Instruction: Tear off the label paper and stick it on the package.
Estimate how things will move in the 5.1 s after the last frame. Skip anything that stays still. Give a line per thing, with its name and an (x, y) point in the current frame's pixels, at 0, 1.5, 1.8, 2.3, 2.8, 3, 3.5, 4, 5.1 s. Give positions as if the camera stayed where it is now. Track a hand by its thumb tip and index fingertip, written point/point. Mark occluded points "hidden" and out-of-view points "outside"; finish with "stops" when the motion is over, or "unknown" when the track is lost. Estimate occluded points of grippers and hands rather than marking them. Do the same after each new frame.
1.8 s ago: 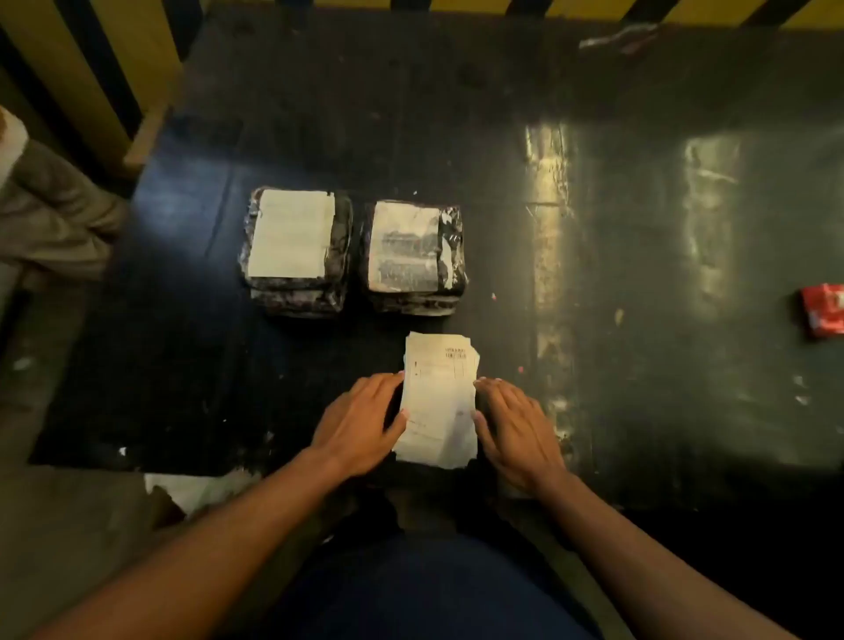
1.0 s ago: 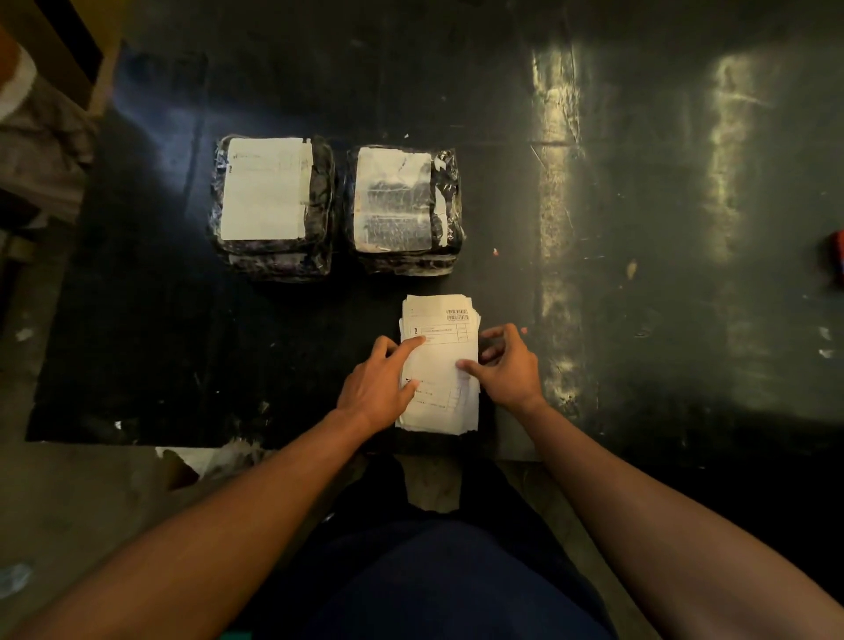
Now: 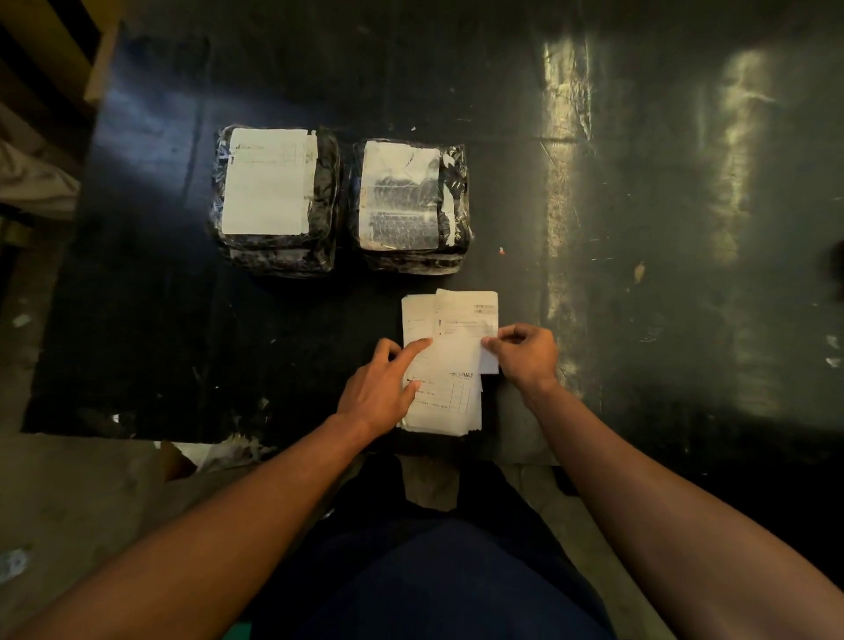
white barcode shipping label marked 1: (466, 333) (454, 343) (457, 348) (461, 347) (473, 346) (518, 332) (525, 362) (492, 315) (446, 287)
white label backing sheet: hidden hidden hidden hidden hidden hidden hidden (523, 370) (516, 288)
left hand: (417, 381)/(422, 335) (455, 333)/(463, 276) (458, 337)/(466, 282) (465, 341)/(477, 287) (476, 335)/(463, 280) (522, 335)/(509, 287) (512, 337)/(508, 301) (474, 308)/(482, 287) (428, 298)/(407, 259)
right hand: (483, 342)/(491, 341) (545, 292)/(545, 264) (550, 289)/(550, 263) (545, 296)/(551, 272) (545, 297)/(556, 281) (532, 300)/(548, 280) (518, 313)/(536, 295) (537, 299)/(523, 299) (518, 295)/(561, 246)

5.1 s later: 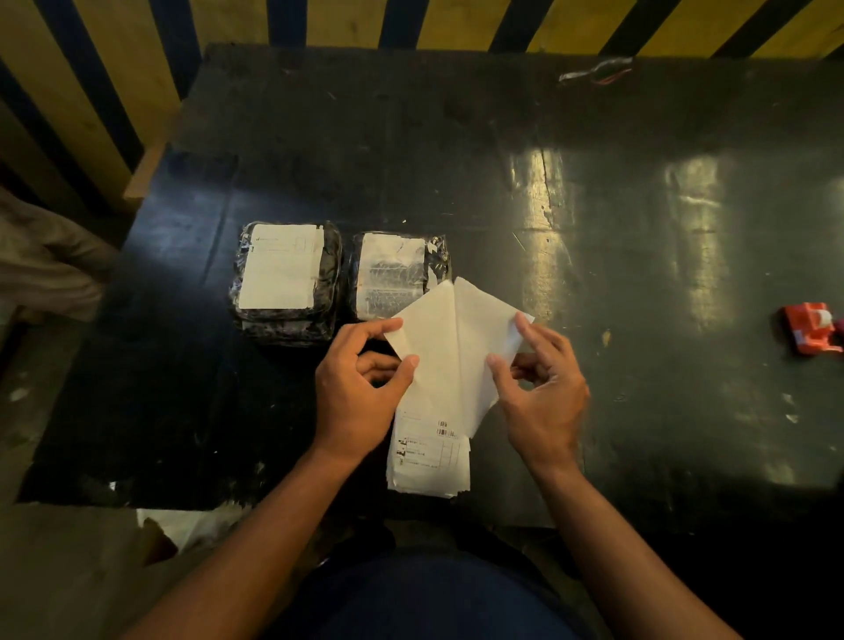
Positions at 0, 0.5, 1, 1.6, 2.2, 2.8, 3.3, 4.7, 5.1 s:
white barcode shipping label marked 1: (430, 350) (380, 371) (416, 381) (440, 371) (450, 365) (441, 357) (423, 344) (402, 276) (403, 277)
white label backing sheet: (488, 350) (561, 343) (507, 381) hidden hidden (509, 421) stops
left hand: (414, 358)/(396, 326) (355, 370)/(343, 338) (404, 371)/(393, 335) (440, 366)/(430, 321) (412, 364)/(402, 325) (407, 357)/(408, 323) (389, 345)/(392, 311) (375, 271)/(373, 243) (375, 273)/(373, 243)
right hand: (490, 355)/(522, 315) (561, 370)/(583, 337) (512, 406)/(514, 385) (448, 365)/(444, 350) (469, 349)/(480, 329) (475, 347)/(479, 325) (453, 339)/(453, 320) (425, 265)/(429, 252) (419, 266)/(428, 248)

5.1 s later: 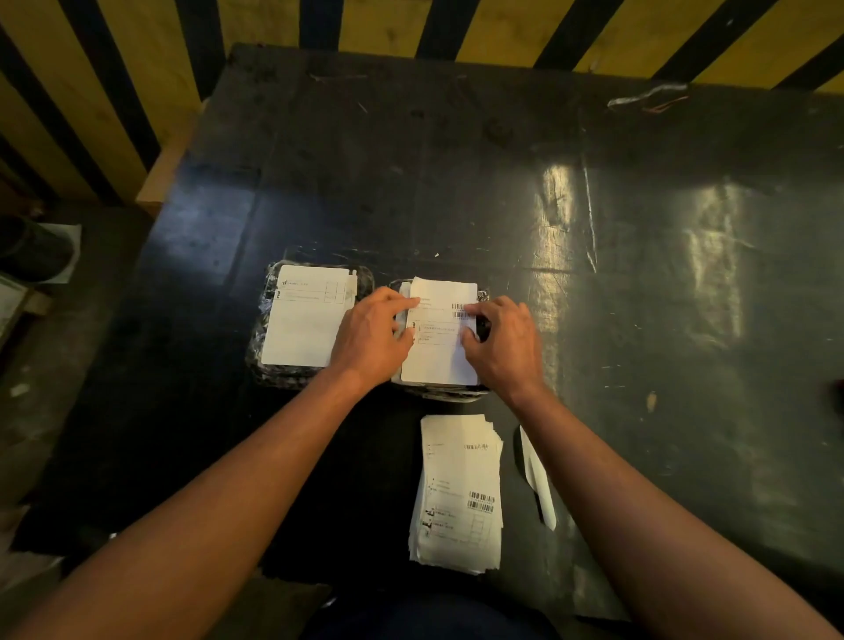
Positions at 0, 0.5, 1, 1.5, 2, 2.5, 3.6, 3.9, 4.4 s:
left hand: (412, 330)/(412, 295) (413, 339)/(424, 310) (425, 355)/(423, 310) (426, 357)/(423, 311) (426, 358)/(423, 312) (425, 359)/(423, 312) (446, 429)/(441, 365) (409, 434)/(407, 370) (422, 399)/(411, 345)
right hand: (461, 325)/(471, 303) (464, 342)/(447, 304) (459, 332)/(465, 281) (465, 342)/(455, 303) (447, 359)/(442, 316) (453, 379)/(441, 343) (480, 387)/(463, 348) stops

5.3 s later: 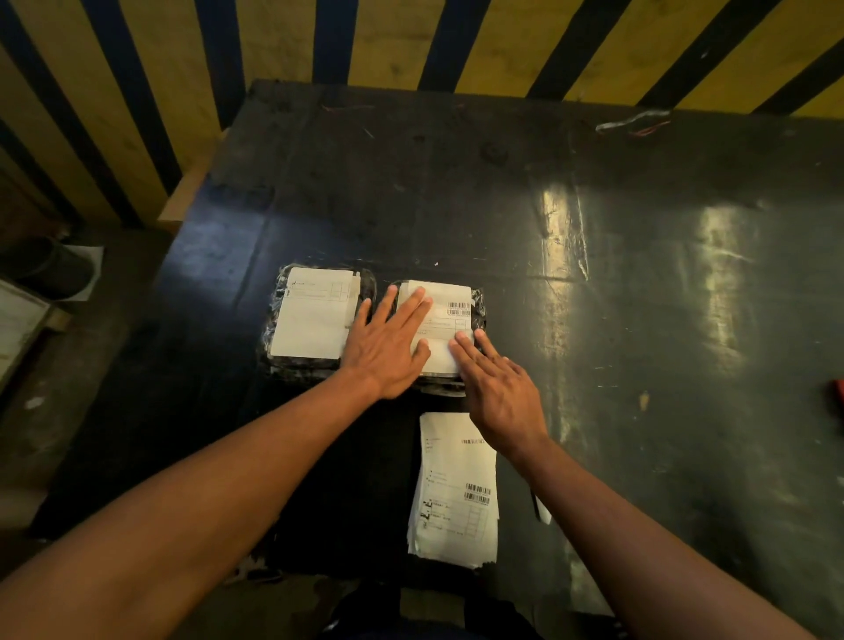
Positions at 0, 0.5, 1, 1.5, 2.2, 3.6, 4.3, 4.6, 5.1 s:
white barcode shipping label marked 1: (437, 327) (437, 327) (438, 331) (445, 298) (619, 368) (644, 381) stops
black plastic-wrapped package: (437, 331) (437, 331) (438, 334) (445, 303) (614, 370) (636, 382) stops
white barcode shipping label with handwritten numbers: (456, 515) (456, 515) (456, 515) (456, 515) (456, 515) (456, 515) (466, 508) (473, 507) (494, 481)
left hand: (427, 339)/(425, 292) (434, 326)/(411, 272) (433, 345)/(418, 297) (447, 309)/(424, 264) (605, 395)/(593, 334) (430, 498)/(432, 451) (436, 497)/(437, 444) (433, 499)/(441, 445) (442, 468)/(436, 419)
right hand: (467, 372)/(456, 340) (467, 374)/(456, 341) (447, 344)/(459, 302) (458, 307)/(471, 273) (627, 381)/(640, 343) (468, 498)/(478, 467) (485, 491)/(504, 466) (496, 490)/(513, 467) (516, 462)/(521, 437)

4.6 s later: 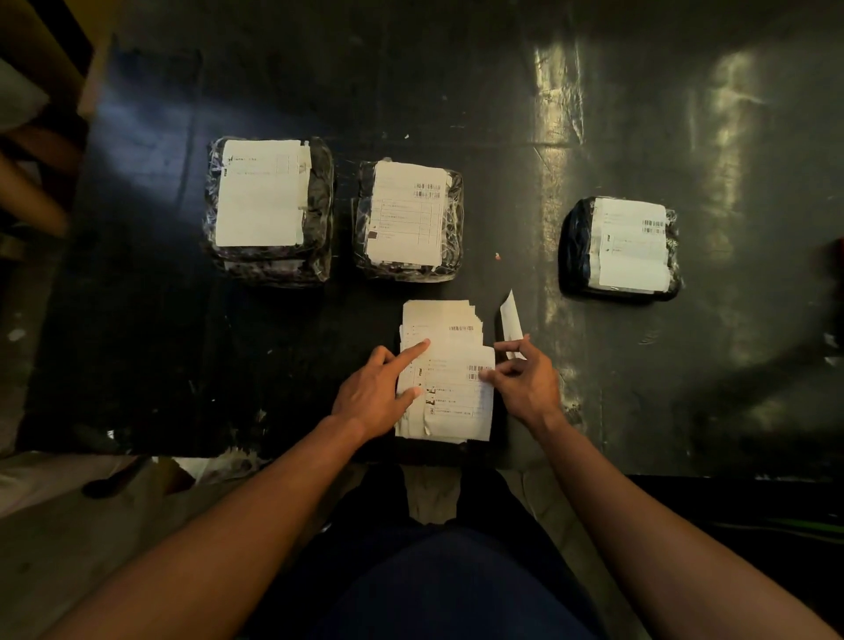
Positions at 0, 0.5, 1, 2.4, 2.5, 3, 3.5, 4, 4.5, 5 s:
white barcode shipping label with handwritten numbers: (458, 392) (475, 364) (441, 314) (434, 210) (431, 209) (430, 213) (447, 242) (523, 264) (504, 256) (472, 259)
white label backing sheet: hidden hidden hidden hidden hidden hidden hidden hidden (533, 331) (510, 304)
left hand: (415, 386)/(420, 334) (419, 353)/(410, 304) (434, 310)/(442, 260) (405, 237)/(395, 164) (398, 233)/(386, 162) (394, 235)/(384, 166) (421, 257)/(412, 196) (494, 289)/(491, 244) (443, 270)/(458, 239) (441, 277)/(428, 235)
right hand: (479, 373)/(496, 350) (497, 341)/(502, 316) (512, 288)/(511, 260) (519, 248)/(514, 223) (521, 252)/(519, 220) (522, 251)/(517, 225) (518, 263)/(519, 236) (505, 274)/(519, 249) (508, 270)/(501, 254) (499, 278)/(501, 257)

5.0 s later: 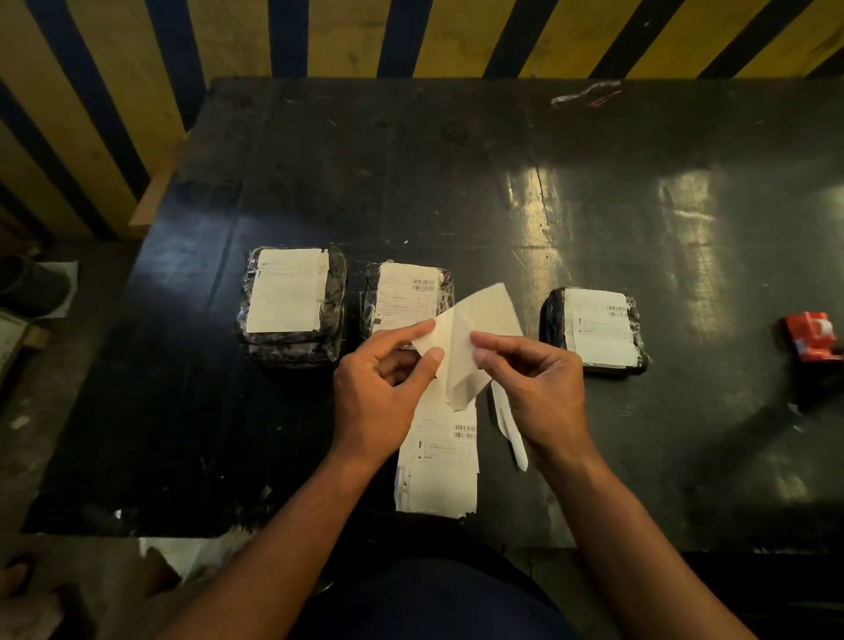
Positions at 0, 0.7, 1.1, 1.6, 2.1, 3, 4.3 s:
white barcode shipping label with handwritten numbers: (459, 339) (427, 347) (392, 337) (425, 341) (455, 360) (449, 359) (410, 300)
white label backing sheet: (468, 362) (514, 358) (586, 386) (518, 415) (518, 415) (518, 415) hidden
left hand: (434, 353)/(423, 321) (384, 352)/(381, 320) (354, 338)/(345, 306) (401, 351)/(400, 316) (461, 412)/(480, 392) (415, 364)/(417, 330) (384, 309)/(384, 275)
right hand: (480, 354)/(481, 337) (556, 369)/(563, 349) (609, 381)/(615, 365) (528, 411)/(524, 395) (466, 359)/(474, 333) (474, 351)/(474, 331) (433, 305)/(435, 288)

